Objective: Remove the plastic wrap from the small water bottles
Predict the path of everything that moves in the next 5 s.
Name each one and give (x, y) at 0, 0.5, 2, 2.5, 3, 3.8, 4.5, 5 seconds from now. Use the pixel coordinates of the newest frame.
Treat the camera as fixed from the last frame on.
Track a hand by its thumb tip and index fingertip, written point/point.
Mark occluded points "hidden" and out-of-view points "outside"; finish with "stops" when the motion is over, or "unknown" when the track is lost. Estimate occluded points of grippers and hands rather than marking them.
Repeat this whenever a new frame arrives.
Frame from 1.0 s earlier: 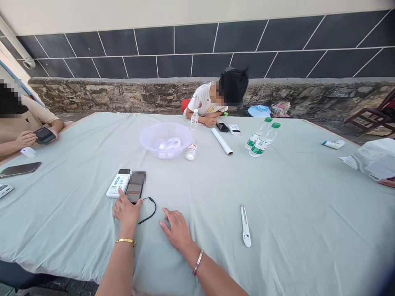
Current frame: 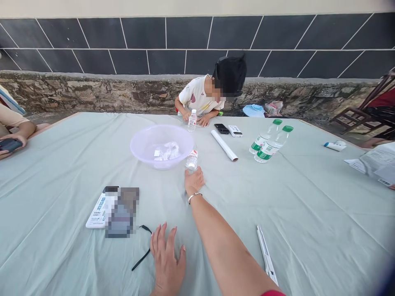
small water bottle with red and white label: (192, 161) (198, 181) (206, 279) (206, 278) (206, 277) (204, 293) outside outside
clear plastic wrap: (192, 163) (197, 179) (204, 272) (205, 270) (204, 270) (202, 286) outside (209, 292)
white utility knife: (267, 255) (267, 255) (267, 255) (237, 266) outside (253, 284) stops
left hand: (176, 244)/(176, 228) (174, 242)/(171, 226) (196, 258)/(191, 241) (196, 252)/(192, 239) (192, 249)/(193, 241) (180, 249)/(196, 251) (193, 265)/(198, 255) (214, 278)/(201, 255)
right hand: (188, 169)/(196, 167) (204, 188)/(206, 194) (221, 240)/(220, 232) (232, 248)/(222, 238) outside (202, 269)/(192, 249) (207, 255)/(204, 248) (235, 236)/(229, 234)

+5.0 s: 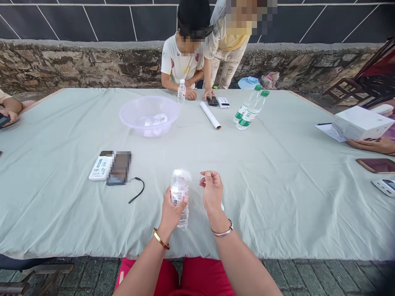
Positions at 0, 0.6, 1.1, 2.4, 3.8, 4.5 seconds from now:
small water bottle with red and white label: (180, 197) (185, 205) (185, 206) (183, 201) (175, 199) (181, 197)
clear plastic wrap: (180, 195) (188, 197) (187, 200) (184, 197) (176, 191) (178, 193)
left hand: (188, 197)/(182, 189) (193, 207)/(188, 200) (190, 212)/(184, 197) (183, 198)/(177, 186) (169, 194)/(169, 199) (181, 194)/(178, 202)
right hand: (205, 172)/(203, 174) (204, 165)/(203, 166) (202, 174)/(201, 161) (191, 182)/(188, 184) (178, 186)/(173, 183) (187, 192)/(187, 182)

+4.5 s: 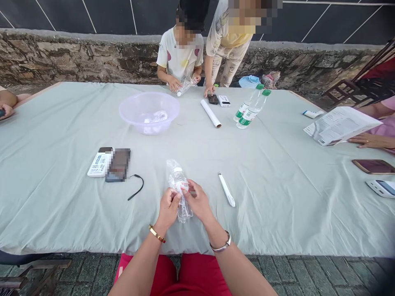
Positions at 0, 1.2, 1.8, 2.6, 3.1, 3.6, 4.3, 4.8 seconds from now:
small water bottle with red and white label: (181, 194) (181, 188) (193, 185) (192, 178) (203, 177) (207, 181) stops
clear plastic wrap: (178, 191) (175, 185) (174, 195) (168, 181) (166, 189) (161, 194) (171, 202) (169, 188)
left hand: (181, 192)/(178, 199) (171, 183)/(168, 191) (155, 185)/(152, 191) (136, 181)/(136, 186) (150, 190)/(141, 174) (155, 196)/(153, 197) (161, 191)/(164, 190) (167, 188)/(164, 185)
right hand: (186, 189)/(187, 180) (177, 208)/(178, 215) (199, 183)/(197, 174) (191, 185)/(197, 175) (198, 187)/(209, 175) (199, 201)/(209, 184) (181, 211)/(177, 210) (171, 197)/(169, 201)

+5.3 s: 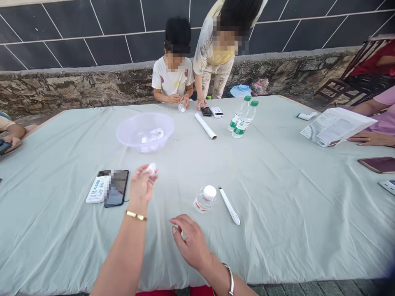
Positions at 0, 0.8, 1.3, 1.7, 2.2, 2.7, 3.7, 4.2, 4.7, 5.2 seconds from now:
small water bottle with red and white label: (204, 200) (194, 162) (182, 138) (169, 113) stops
small water bottle with red and white label: (182, 106) (182, 106) (182, 106) (182, 106) (182, 106) (174, 145) (167, 210) (173, 216) stops
clear plastic wrap: (151, 169) (140, 135) stops
clear plastic wrap: (182, 105) (182, 105) (182, 105) (182, 105) (182, 105) (174, 146) (166, 215) (173, 221) stops
white utility knife: (230, 206) (230, 206) (230, 206) (230, 206) (230, 206) (230, 206) (205, 204) (191, 203) (207, 212) (205, 213)
left hand: (152, 168)/(146, 164) (170, 199)/(170, 198) (174, 207)/(178, 207) (174, 211)/(176, 213) (172, 208)/(174, 209) (172, 210)/(175, 210) (175, 205)/(169, 196) (175, 205)/(170, 197) (177, 210)/(169, 202) (173, 207)/(170, 212)
right hand: (176, 227)/(169, 222) (187, 170)/(196, 167) unknown

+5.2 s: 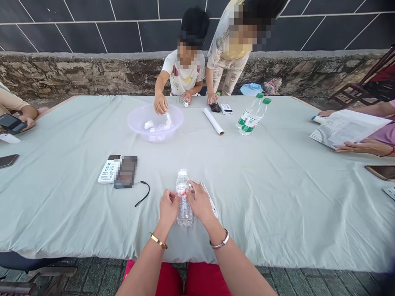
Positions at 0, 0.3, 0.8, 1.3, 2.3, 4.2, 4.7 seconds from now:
small water bottle with red and white label: (184, 198) (184, 198) (182, 194) (183, 189) (186, 193) (204, 181) (204, 181)
clear plastic wrap: (185, 202) (184, 202) (178, 202) (172, 200) (161, 204) (154, 215) (160, 206)
left hand: (179, 193)/(176, 198) (174, 190)/(173, 197) (164, 188)/(163, 192) (165, 186)/(162, 191) (142, 183)/(143, 189) (151, 216)/(158, 213) (148, 210)/(146, 225)
right hand: (187, 189)/(186, 182) (190, 190)/(188, 183) (177, 195)/(187, 178) (183, 197)/(188, 181) (179, 198)/(188, 179) unknown

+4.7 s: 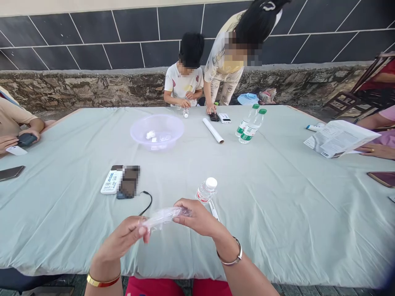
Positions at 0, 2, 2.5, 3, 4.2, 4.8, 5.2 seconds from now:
small water bottle with red and white label: (207, 191) (205, 190) (199, 133) stops
clear plastic wrap: (164, 217) (164, 133) stops
left hand: (151, 222)/(150, 238) (170, 167)/(166, 164) (169, 190)/(169, 189) (181, 205)/(184, 206) stops
right hand: (172, 221)/(175, 216) (197, 200)/(205, 191) (196, 138)/(200, 138) (185, 200)/(179, 198) (208, 203)/(205, 192) (205, 203)/(203, 193) (205, 202)/(202, 193)

